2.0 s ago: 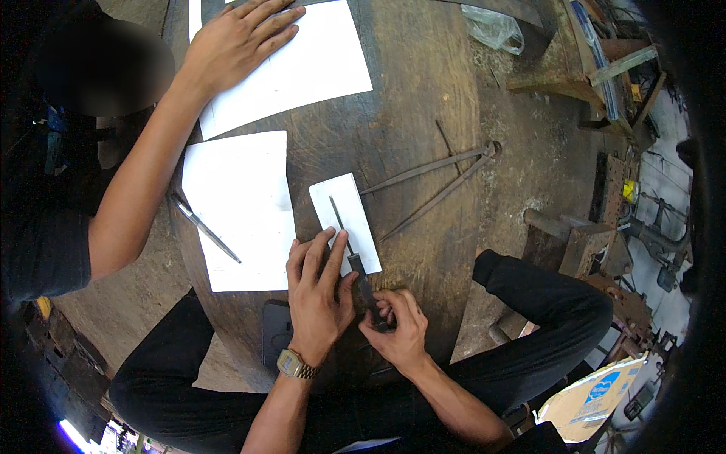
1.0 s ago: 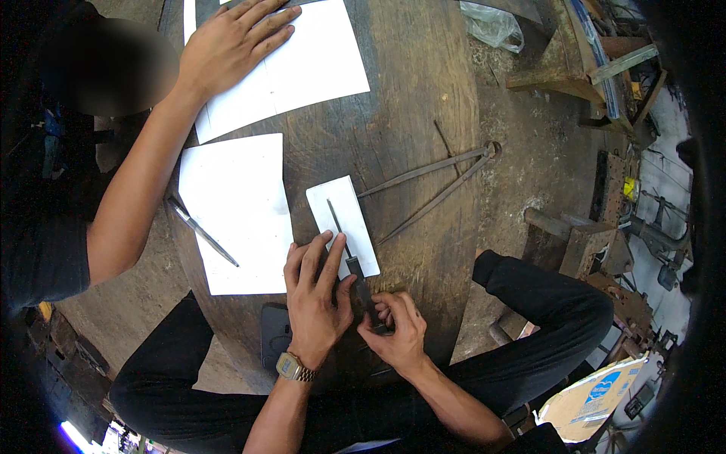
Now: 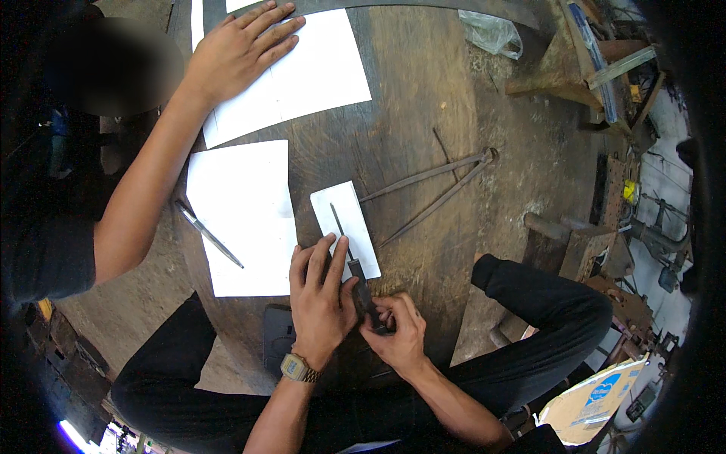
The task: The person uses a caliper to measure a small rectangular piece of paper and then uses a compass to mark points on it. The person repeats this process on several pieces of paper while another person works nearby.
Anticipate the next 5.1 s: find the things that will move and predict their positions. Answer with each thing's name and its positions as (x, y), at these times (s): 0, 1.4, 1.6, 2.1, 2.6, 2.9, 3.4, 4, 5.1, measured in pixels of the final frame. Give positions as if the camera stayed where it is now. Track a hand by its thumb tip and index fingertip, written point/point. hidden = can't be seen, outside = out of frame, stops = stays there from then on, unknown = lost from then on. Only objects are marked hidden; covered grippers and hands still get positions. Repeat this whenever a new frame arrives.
steel vernier caliper: (363, 289) (372, 314) (371, 312) (371, 313) (372, 311) (372, 311) (372, 311) (372, 312) (364, 317)
large metal compass: (438, 185) (450, 178) (452, 161) (417, 168) (419, 169) (418, 171) (410, 194) (392, 200) (380, 169)
left hand: (347, 282)/(346, 240) (349, 267)/(344, 230) (351, 268)/(345, 230) (352, 271)/(347, 233) (352, 273)/(347, 232) (352, 273)/(347, 233) (352, 273)/(345, 233) (350, 271)/(344, 232) (341, 244)/(328, 228)
right hand: (366, 320)/(377, 304) (427, 206)/(427, 195) (381, 203)/(394, 180) (351, 188)/(357, 181) (352, 191)/(356, 182) (353, 191)/(355, 184) (351, 192)/(359, 189) (348, 192)/(352, 192) (346, 188)/(346, 175)

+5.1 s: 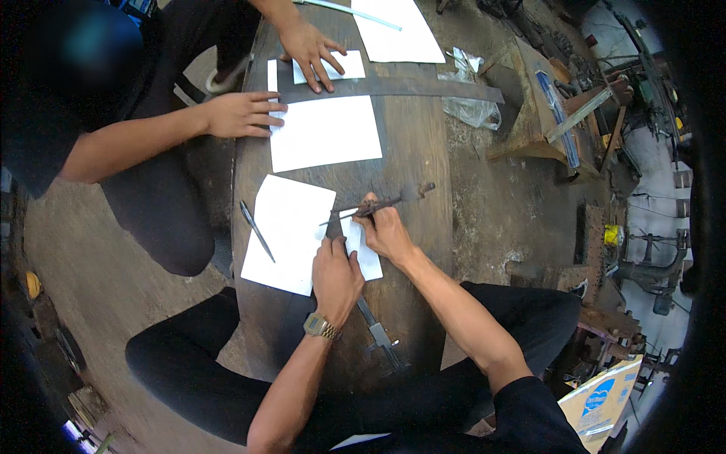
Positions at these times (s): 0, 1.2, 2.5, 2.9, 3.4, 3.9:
large metal compass: (383, 204) (377, 207) (373, 207) (377, 208) (371, 211) (366, 212)
left hand: (353, 255)/(344, 243) (352, 239)/(339, 216) (348, 249)/(344, 243) (348, 247)/(343, 243) (346, 249)/(339, 238) (348, 246)/(337, 230)

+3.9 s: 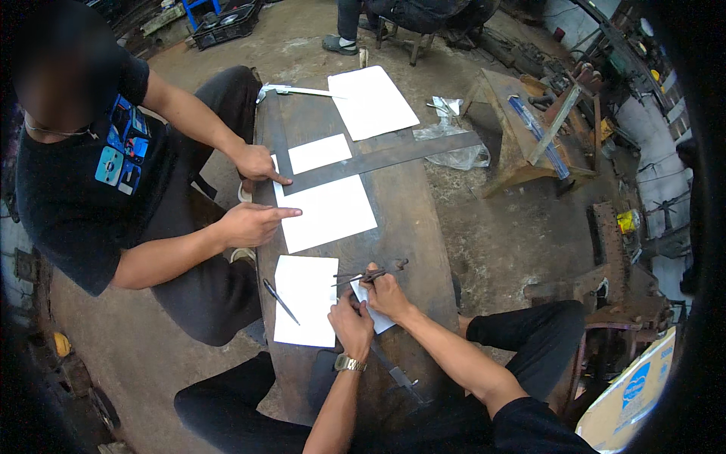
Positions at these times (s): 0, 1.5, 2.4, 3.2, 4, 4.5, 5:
right hand: (361, 288)/(366, 264) (364, 282)/(369, 278) stops

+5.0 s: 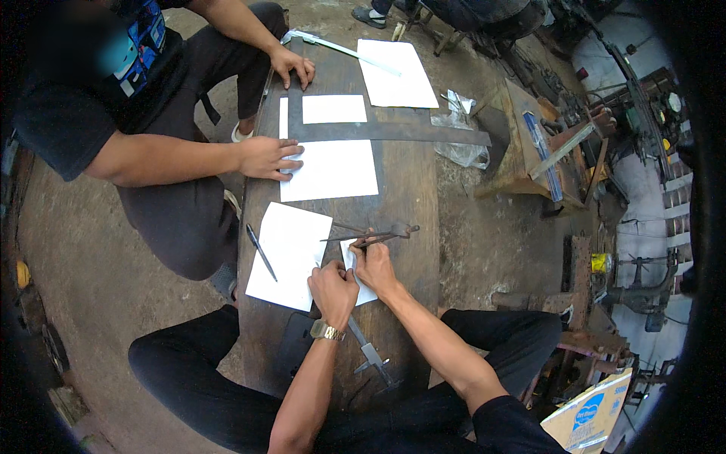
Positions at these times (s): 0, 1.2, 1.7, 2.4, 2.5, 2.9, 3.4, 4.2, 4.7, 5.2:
small folded white paper: (357, 275) (373, 283) (370, 290) (373, 324) (382, 330) (378, 334) (376, 329) (309, 350) (326, 341) (319, 338)
large metal compass: (373, 236) (478, 231) (507, 268) (498, 302) (487, 298) (495, 310) (496, 330) (475, 326) (479, 319) (495, 321)
left hand: (348, 272)/(342, 270) (362, 284)/(362, 254) (358, 284)/(362, 256) (372, 311)/(381, 294) (382, 316)/(390, 303) (382, 321)/(371, 285) (378, 315)/(373, 298) (329, 323)/(333, 319) (353, 311)/(333, 318) (347, 310)/(321, 312)
right hand: (353, 247)/(357, 245) (412, 284)/(422, 273) (468, 312)/(464, 307) (464, 334)/(456, 337) (458, 334)/(451, 334) (463, 354)/(473, 327) (460, 355)/(482, 348) (476, 334)/(482, 326) (477, 346)/(483, 342) (489, 353)/(496, 347)

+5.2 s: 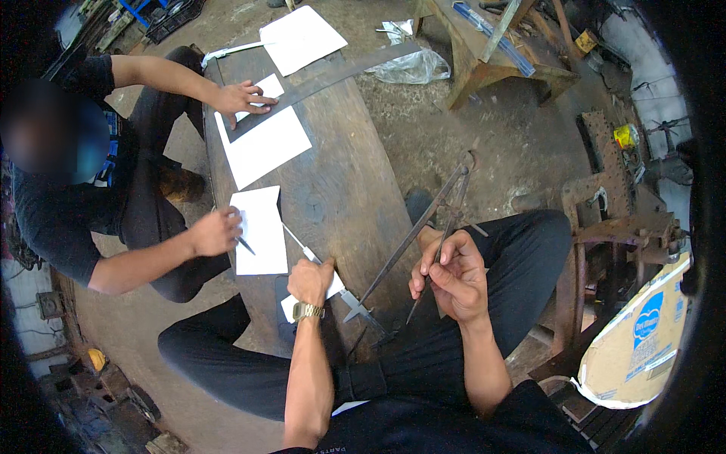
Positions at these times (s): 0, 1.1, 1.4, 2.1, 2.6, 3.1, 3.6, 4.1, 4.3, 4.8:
steel vernier caliper: (335, 284) (340, 279) (342, 283) (340, 289) (343, 289) (343, 288) (339, 290) (244, 288) (225, 295) (284, 285)
small folded white paper: (314, 296) (333, 282) (338, 271) (340, 266) (339, 265) (339, 265) (338, 268) (287, 257) (283, 268) (312, 244)
large metal compass: (431, 227) (455, 230) (460, 226) (457, 227) (461, 228) (455, 229) (445, 219) (394, 241) (380, 242) (381, 248)
left hand: (330, 262)/(310, 272) (354, 252)/(348, 250) (356, 247)/(350, 248) (355, 248)/(356, 243) (356, 245)/(353, 241) (357, 245)/(353, 242) (356, 245)/(352, 242) (297, 210)/(293, 220) (293, 216)/(292, 226) (331, 206)/(328, 213)
right hand: (434, 269)/(448, 259) (459, 259)/(472, 250) (467, 254)/(479, 245) (463, 253)/(476, 243) (467, 254)/(481, 248) (462, 253)/(475, 248) (443, 248)/(457, 243) (391, 259)/(397, 254) (387, 268)/(390, 262) (390, 310)/(371, 287)

